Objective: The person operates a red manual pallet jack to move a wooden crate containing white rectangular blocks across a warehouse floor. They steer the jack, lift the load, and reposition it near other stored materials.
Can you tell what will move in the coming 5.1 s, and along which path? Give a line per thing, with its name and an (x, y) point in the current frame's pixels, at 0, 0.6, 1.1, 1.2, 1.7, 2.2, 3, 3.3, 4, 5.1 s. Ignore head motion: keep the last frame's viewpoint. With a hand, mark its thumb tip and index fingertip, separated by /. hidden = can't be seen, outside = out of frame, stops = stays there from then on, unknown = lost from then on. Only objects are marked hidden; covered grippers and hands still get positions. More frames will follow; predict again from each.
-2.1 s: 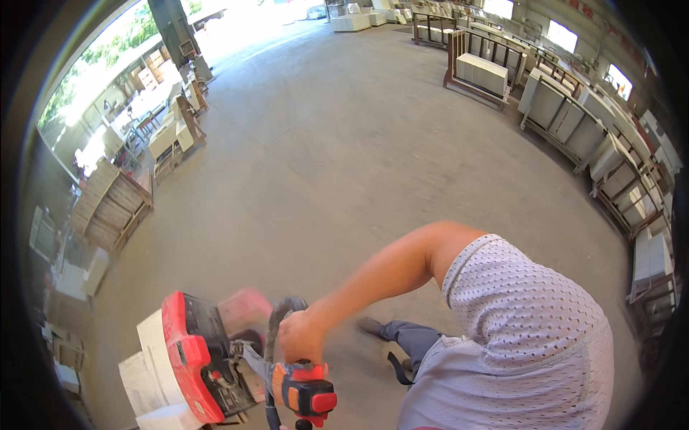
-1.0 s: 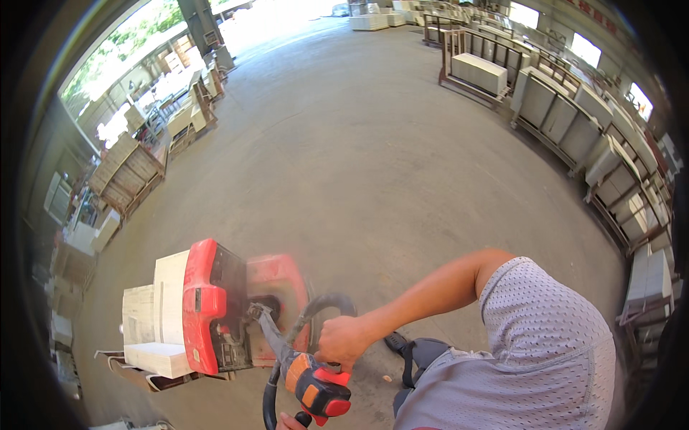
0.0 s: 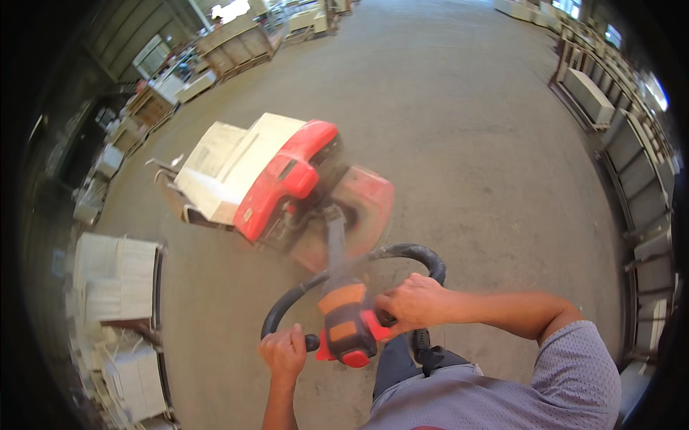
red pallet jack: (306, 193) (222, 297) (213, 341) (216, 344) (230, 341) (250, 350) (261, 414) outside outside outside
wooden crate of white blocks: (228, 167) (159, 279) (159, 319) (162, 324) (170, 322) (244, 187) stops
left hand: (296, 327)/(294, 341) (266, 366)/(269, 376) (260, 391)/(265, 398) (262, 391)/(267, 398) (274, 381)/(279, 387) (291, 394)/(294, 398) outside outside outside outside
right hand: (382, 340)/(389, 309) (335, 386)/(323, 338) (338, 403)/(313, 365) (340, 400)/(314, 366) (348, 385)/(324, 357) (370, 404)/(350, 369) outside/(362, 428) outside outside outside

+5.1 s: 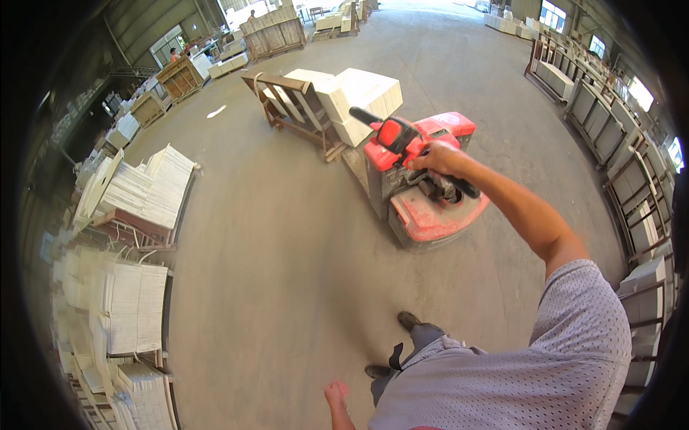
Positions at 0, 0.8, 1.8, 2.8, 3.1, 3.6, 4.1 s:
red pallet jack: (426, 163) (479, 157) (551, 151) (582, 347) outside outside outside
left hand: (334, 382)/(338, 381) (396, 358)/(401, 358) (506, 384)/(509, 382) (519, 418)/(520, 415) outside outside outside
right hand: (408, 163)/(428, 166) (418, 172)/(418, 151) (581, 196)/(573, 181) (583, 373)/(579, 360) outside/(554, 420) outside outside

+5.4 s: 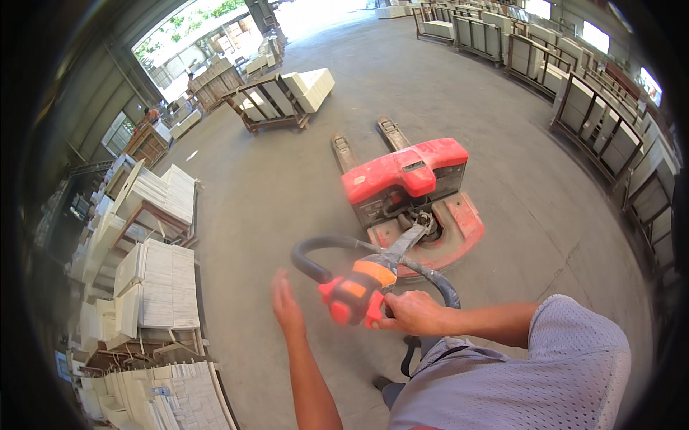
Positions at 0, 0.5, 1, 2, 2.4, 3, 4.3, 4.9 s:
red pallet jack: (411, 193) (327, 281) (346, 341) outside outside outside (326, 400) (321, 394)
left hand: (283, 285)/(287, 276) (261, 330)/(264, 336) (267, 391)/(273, 398) outside outside outside (213, 362)/(215, 349) (260, 355)/(265, 352)
right hand: (370, 329)/(390, 312) (313, 404)/(331, 394) outside outside outside outside outside outside

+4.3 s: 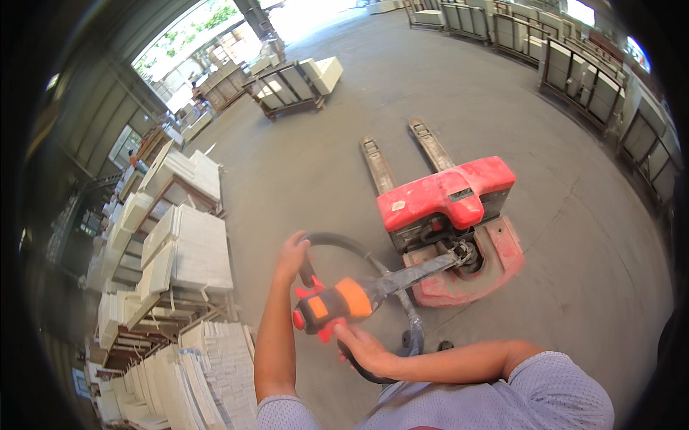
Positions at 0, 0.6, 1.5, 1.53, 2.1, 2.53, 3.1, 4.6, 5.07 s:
red pallet jack: (450, 219) (449, 202) (528, 105) (528, 103) (528, 84) (540, 68) (520, 56) (442, 41) (406, 40)
left hand: (305, 244)/(304, 236) (371, 207)/(370, 213) (546, 157)/(531, 156) (550, 155)/(536, 156) (586, 120)/(574, 126) (588, 104)/(577, 112) (566, 91)/(557, 97) (493, 49)/(492, 57) (450, 43)/(450, 49)
right hand: (336, 328)/(337, 346) (418, 271)/(409, 293) (589, 160)/(592, 167) (590, 158)/(593, 164) (602, 116)/(606, 122) (596, 94)/(600, 100) (572, 78)/(574, 79) (478, 39)/(477, 40) (431, 35)/(430, 37)

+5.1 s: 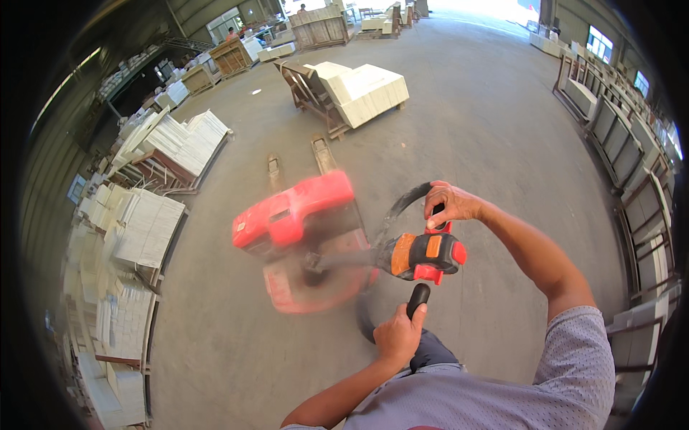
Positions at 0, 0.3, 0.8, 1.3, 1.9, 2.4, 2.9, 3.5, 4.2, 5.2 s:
red pallet jack: (298, 230) (273, 195) (219, 193) (198, 196) (181, 187) (190, 171) (209, 159) (200, 147) (205, 133) (218, 113)
left hand: (423, 307)/(408, 313) (335, 243)/(337, 252) (225, 246)/(233, 256) (162, 287)/(169, 290) (135, 262)/(139, 264) (137, 234)/(140, 235) (142, 221)/(146, 223) (147, 186)/(148, 187) (155, 151)/(157, 151) (186, 119)/(189, 117)
right hand: (430, 227)/(433, 220) (345, 174)/(351, 171) (246, 185)/(262, 181) (184, 225)/(202, 227) (148, 217)/(150, 225) (150, 200)/(151, 206) (153, 191)/(154, 197) (146, 174)/(153, 181) (150, 148)/(150, 160) (172, 127)/(173, 137)

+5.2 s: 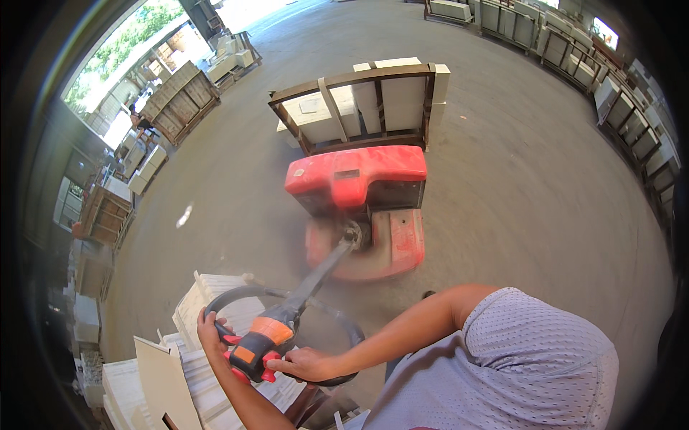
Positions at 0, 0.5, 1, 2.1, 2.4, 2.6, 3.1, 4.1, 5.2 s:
red pallet jack: (355, 198) (366, 153) (369, 131) (362, 136) (361, 132) (364, 132) (357, 133) (361, 108) (355, 62)
wooden crate of white blocks: (361, 105) (361, 105) (361, 105) (361, 105) (361, 105) (361, 105) (355, 85) (361, 65) (352, 33)
left hand: (212, 313)/(206, 306) (236, 266)/(228, 260) (258, 237)/(249, 235) (263, 232)/(264, 240) (262, 228)/(268, 243) (266, 224)/(271, 240) (259, 223)/(261, 236) (280, 189)/(280, 204) (343, 111)/(336, 127)
right hand: (269, 361)/(300, 376) (301, 310)/(315, 299) (329, 270)/(330, 241) (323, 271)/(325, 245) (321, 265)/(323, 244) (323, 257)/(324, 240) (320, 243)/(317, 236) (346, 187)/(344, 191) (386, 97)/(395, 107)

